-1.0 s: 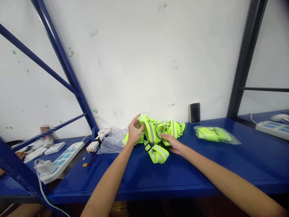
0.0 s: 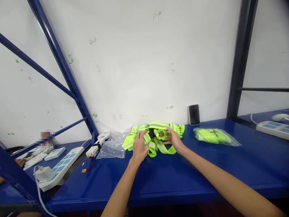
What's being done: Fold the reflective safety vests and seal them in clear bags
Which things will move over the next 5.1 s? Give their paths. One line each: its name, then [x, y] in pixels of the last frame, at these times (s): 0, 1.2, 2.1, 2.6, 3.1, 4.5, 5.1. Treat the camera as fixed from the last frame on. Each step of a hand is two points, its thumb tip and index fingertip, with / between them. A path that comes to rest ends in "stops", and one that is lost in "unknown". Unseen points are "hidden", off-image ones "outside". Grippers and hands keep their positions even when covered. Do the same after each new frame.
neon yellow reflective strap vest: [156, 137] [146, 135] [146, 138] [150, 144] [151, 145] [152, 148] [152, 144]
left hand: [146, 143]/[148, 132] [140, 128]/[139, 124] [138, 130]/[139, 129] [141, 130]/[140, 127] unknown
right hand: [166, 128]/[163, 132] [150, 136]/[148, 120] [147, 136]/[143, 132] [149, 138]/[150, 122] [151, 136]/[152, 132] [152, 139]/[152, 126] [155, 143]/[151, 126]

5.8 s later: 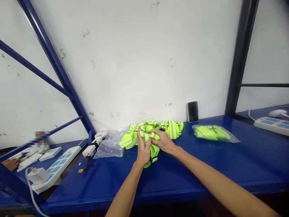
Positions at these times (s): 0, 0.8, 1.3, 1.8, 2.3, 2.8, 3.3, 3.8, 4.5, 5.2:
neon yellow reflective strap vest: [150, 145] [155, 146] [152, 148] [151, 146] [158, 142] [155, 140] [156, 145] [153, 141] [156, 140] [153, 143]
left hand: [149, 138]/[141, 127] [155, 143]/[147, 129] [149, 136]/[145, 128] [145, 135]/[141, 128] [163, 150]/[157, 133] [151, 145]/[148, 126] [156, 147]/[153, 139] [153, 144]/[147, 135] [156, 149]/[148, 130] [155, 143]/[148, 133]
right hand: [151, 139]/[149, 134] [157, 131]/[155, 134] [150, 137]/[148, 131] [149, 136]/[147, 129] [158, 124]/[159, 120] [153, 132]/[151, 133] [155, 129]/[153, 132] [150, 138]/[150, 130] [155, 128]/[155, 132] [153, 134]/[150, 130]

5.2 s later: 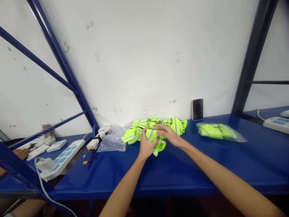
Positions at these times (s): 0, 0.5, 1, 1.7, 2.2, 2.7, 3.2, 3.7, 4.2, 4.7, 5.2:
neon yellow reflective strap vest: [156, 139] [156, 131] [156, 132] [160, 139] [156, 138] [153, 137] [155, 134] [156, 136] [153, 139] [152, 143] [155, 140]
clear zip bag: [112, 143] [112, 143] [112, 143] [112, 143] [112, 143] [112, 143] [112, 143] [112, 143] [108, 153] [108, 161] [133, 150]
right hand: [157, 130]/[153, 126] [160, 125]/[158, 119] [162, 122]/[159, 120] [158, 127]/[153, 131] [157, 131]/[152, 128] [152, 145]/[149, 130] [154, 139]/[151, 127] [153, 136]/[152, 129] [151, 139]/[150, 134] [151, 142]/[148, 137] [155, 135]/[150, 134]

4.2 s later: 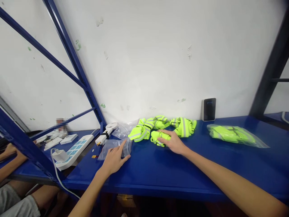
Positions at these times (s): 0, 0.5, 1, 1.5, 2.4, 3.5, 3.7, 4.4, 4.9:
neon yellow reflective strap vest: [160, 139] [159, 143] [162, 140] [164, 134] [162, 138] [162, 139] [163, 138] [162, 138] [160, 139]
clear zip bag: [115, 149] [115, 158] [140, 149] [143, 138] stops
left hand: [129, 155]/[126, 141] [133, 160]/[129, 142] [154, 158]/[149, 136] [156, 147]/[154, 133] [157, 148]/[154, 137] [152, 142]/[151, 145] [152, 142]/[152, 144] [153, 143]/[154, 144] [158, 146]/[154, 129]
right hand: [158, 139]/[157, 133] [158, 142]/[155, 136] [162, 134]/[157, 133] [164, 132]/[162, 127] [162, 135]/[160, 132] [161, 136]/[159, 132] [162, 136]/[159, 131] [161, 138]/[159, 132] [160, 138]/[162, 134]

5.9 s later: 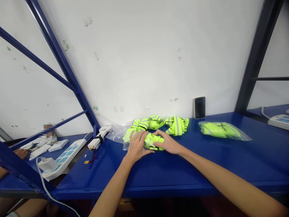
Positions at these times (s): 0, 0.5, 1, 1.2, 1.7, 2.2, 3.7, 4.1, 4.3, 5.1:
neon yellow reflective strap vest: [153, 142] [151, 140] [147, 144] [145, 144] [141, 144] [139, 145] [142, 148] stops
clear zip bag: [139, 141] [139, 140] [141, 144] [142, 144] [143, 147] [146, 147] stops
left hand: [155, 152]/[148, 133] [152, 148]/[150, 132] [154, 151]/[153, 136] [154, 149]/[154, 135] [159, 153]/[158, 136] [167, 151]/[162, 131] [151, 132]/[149, 137] [151, 132]/[150, 136] [151, 132]/[150, 136] [152, 135]/[152, 138]
right hand: [153, 144]/[153, 137] [153, 140]/[152, 134] [152, 146]/[148, 142] [151, 146]/[146, 140] [151, 148]/[152, 150] [151, 146]/[150, 147] [153, 141]/[153, 145] [153, 140]/[153, 141] [153, 140]/[153, 142] [153, 137]/[152, 139]

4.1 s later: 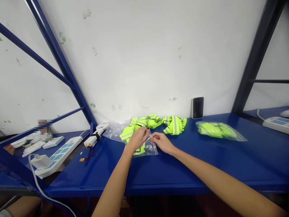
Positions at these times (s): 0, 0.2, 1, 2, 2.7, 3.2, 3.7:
right hand: [151, 139]/[151, 140] [151, 139]/[151, 141] [150, 136]/[150, 139] [153, 145]/[153, 147] [154, 149]/[157, 155] [151, 145]/[154, 148] [150, 143]/[151, 145]

